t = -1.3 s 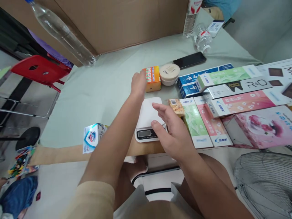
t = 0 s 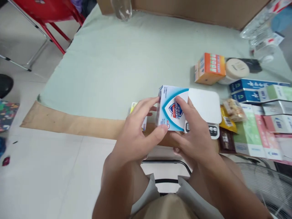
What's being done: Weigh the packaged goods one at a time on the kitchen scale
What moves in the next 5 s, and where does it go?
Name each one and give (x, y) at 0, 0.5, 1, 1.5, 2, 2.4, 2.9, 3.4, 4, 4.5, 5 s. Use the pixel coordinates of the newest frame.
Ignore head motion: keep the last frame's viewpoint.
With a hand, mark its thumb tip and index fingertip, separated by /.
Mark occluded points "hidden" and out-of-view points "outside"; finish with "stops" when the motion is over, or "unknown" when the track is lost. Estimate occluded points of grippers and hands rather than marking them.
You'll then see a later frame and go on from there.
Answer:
white and blue soap box: (173, 108) (206, 109) (201, 105) (197, 100) (228, 86) (238, 79) (228, 89) stops
yellow and white soap box: (135, 112) (135, 112) (135, 112) (135, 112) (135, 112) (135, 112) (135, 112) (135, 112) (135, 112) (144, 113) (204, 101)
left hand: (166, 124)/(163, 98) (206, 110)/(195, 95) (203, 114)/(200, 94) (202, 110)/(193, 88) (228, 98)/(233, 74) (231, 87)/(243, 73) (226, 93)/(232, 84) (231, 90)/(225, 89) (138, 103)/(135, 93) (146, 116)/(144, 115) (208, 125)/(200, 100)
right hand: (168, 127)/(171, 98) (203, 123)/(209, 101) (242, 124)/(230, 105) (201, 130)/(194, 112) (254, 110)/(239, 106) (290, 107)/(268, 100) outside/(279, 103) outside/(269, 104) (195, 126)/(183, 119) (147, 136)/(143, 118) (200, 123)/(197, 106)

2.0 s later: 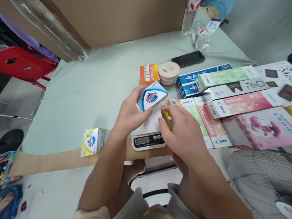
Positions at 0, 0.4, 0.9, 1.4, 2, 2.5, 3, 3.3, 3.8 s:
white and blue soap box: (152, 97) (169, 84) (170, 92) stops
yellow and white soap box: (93, 142) (93, 142) (93, 142) (93, 142) (93, 142) (95, 141) (132, 118) (142, 117) (144, 111)
left hand: (152, 109)/(149, 88) (162, 94)/(169, 79) (165, 99)/(170, 88) (166, 96)/(166, 95) (54, 147)/(56, 137) (89, 146)/(96, 143) (127, 143)/(128, 118) (139, 129)/(135, 112) (146, 119)/(137, 103)
right hand: (161, 118)/(160, 114) (172, 113)/(165, 108) (180, 115)/(170, 110) (173, 118)/(164, 112) (106, 151)/(106, 144) (91, 164)/(95, 146) (124, 142)/(132, 123) (139, 134)/(140, 116) (165, 122)/(163, 104)

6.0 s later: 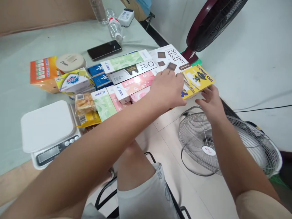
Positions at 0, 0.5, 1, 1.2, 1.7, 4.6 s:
large yellow COME ON water box: (195, 81) (232, 87) (78, 88) (89, 93) outside outside
left hand: (180, 102)/(178, 82) (208, 93)/(195, 49) unknown

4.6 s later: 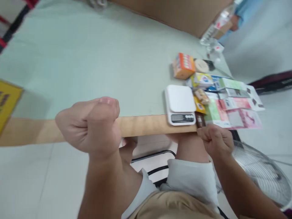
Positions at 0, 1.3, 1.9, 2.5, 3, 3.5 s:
pink illustrated box: (245, 119) outside (198, 92) (199, 92) (125, 73) (41, 100)
right hand: (208, 127)/(211, 144) (279, 138)/outside (201, 112)/(211, 92) unknown

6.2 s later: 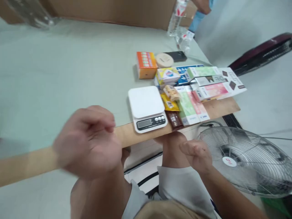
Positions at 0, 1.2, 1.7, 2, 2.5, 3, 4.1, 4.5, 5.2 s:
white Super Meal box: (233, 80) (249, 80) outside (154, 88) (151, 98) (151, 98) outside outside outside
right hand: (194, 144)/(198, 158) (235, 97)/(249, 84) outside (179, 109)/(179, 87) (173, 116)/(181, 96) (170, 118)/(171, 102) outside outside outside

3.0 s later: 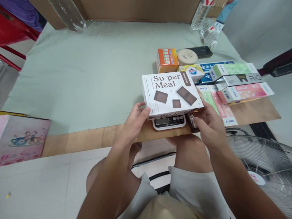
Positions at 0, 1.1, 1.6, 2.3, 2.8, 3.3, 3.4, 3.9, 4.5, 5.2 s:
yellow and white soap box: (192, 71) (192, 71) (192, 71) (192, 71) (192, 71) (192, 71) (192, 71) (192, 71) (190, 71) (170, 91)
white Super Meal box: (171, 94) (34, 83) (20, 91) (13, 92) stops
left hand: (149, 104)/(147, 103) outside outside unknown
right hand: (191, 116)/(194, 99) (33, 62)/(45, 69) (25, 79)/(25, 77) (6, 58)/(26, 72) (167, 140)/(184, 156) (227, 135)/(237, 153) (231, 134)/(238, 151) (278, 105)/(277, 112) (207, 76)/(204, 70) (180, 95)/(174, 81)

